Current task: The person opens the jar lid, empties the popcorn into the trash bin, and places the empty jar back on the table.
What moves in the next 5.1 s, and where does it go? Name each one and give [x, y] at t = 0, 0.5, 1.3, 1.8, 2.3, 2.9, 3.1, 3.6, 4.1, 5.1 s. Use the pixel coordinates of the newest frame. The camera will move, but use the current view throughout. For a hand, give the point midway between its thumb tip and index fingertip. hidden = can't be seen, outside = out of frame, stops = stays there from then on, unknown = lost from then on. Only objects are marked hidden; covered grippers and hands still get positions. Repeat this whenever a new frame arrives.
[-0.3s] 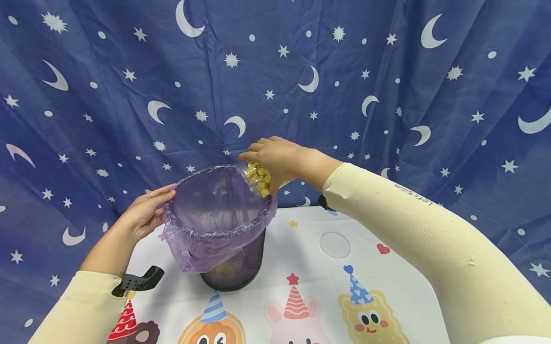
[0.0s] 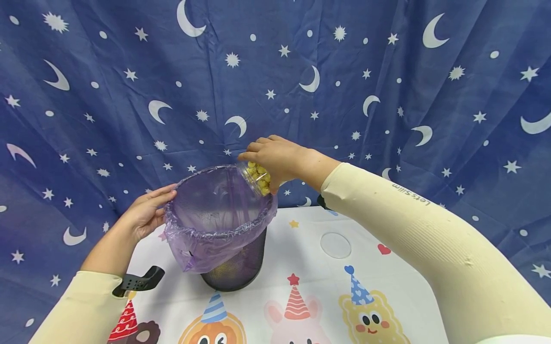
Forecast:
clear plastic jar: [269, 170] [266, 169] [263, 168] [261, 167] [260, 167] [257, 171] [256, 173] [254, 173] [251, 173] [261, 172]
yellow popcorn: [258, 178] [258, 182] [256, 188] [230, 269] stops

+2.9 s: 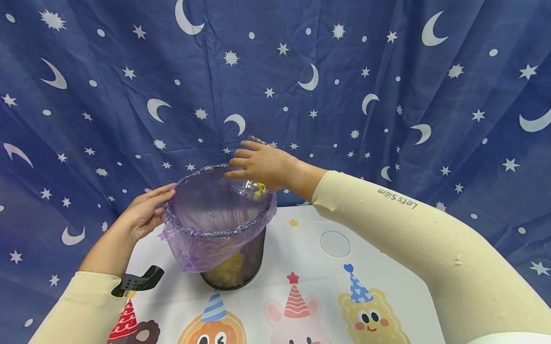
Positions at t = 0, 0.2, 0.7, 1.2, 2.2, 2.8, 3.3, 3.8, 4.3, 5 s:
clear plastic jar: [257, 170] [255, 171] [253, 171] [251, 171] [260, 171] [278, 166] [289, 177] [293, 192] [300, 212] [305, 242]
right hand: [246, 180] [243, 180] [242, 181] [238, 180] [257, 172] [278, 165] [290, 172] [296, 186] [302, 207] [306, 237]

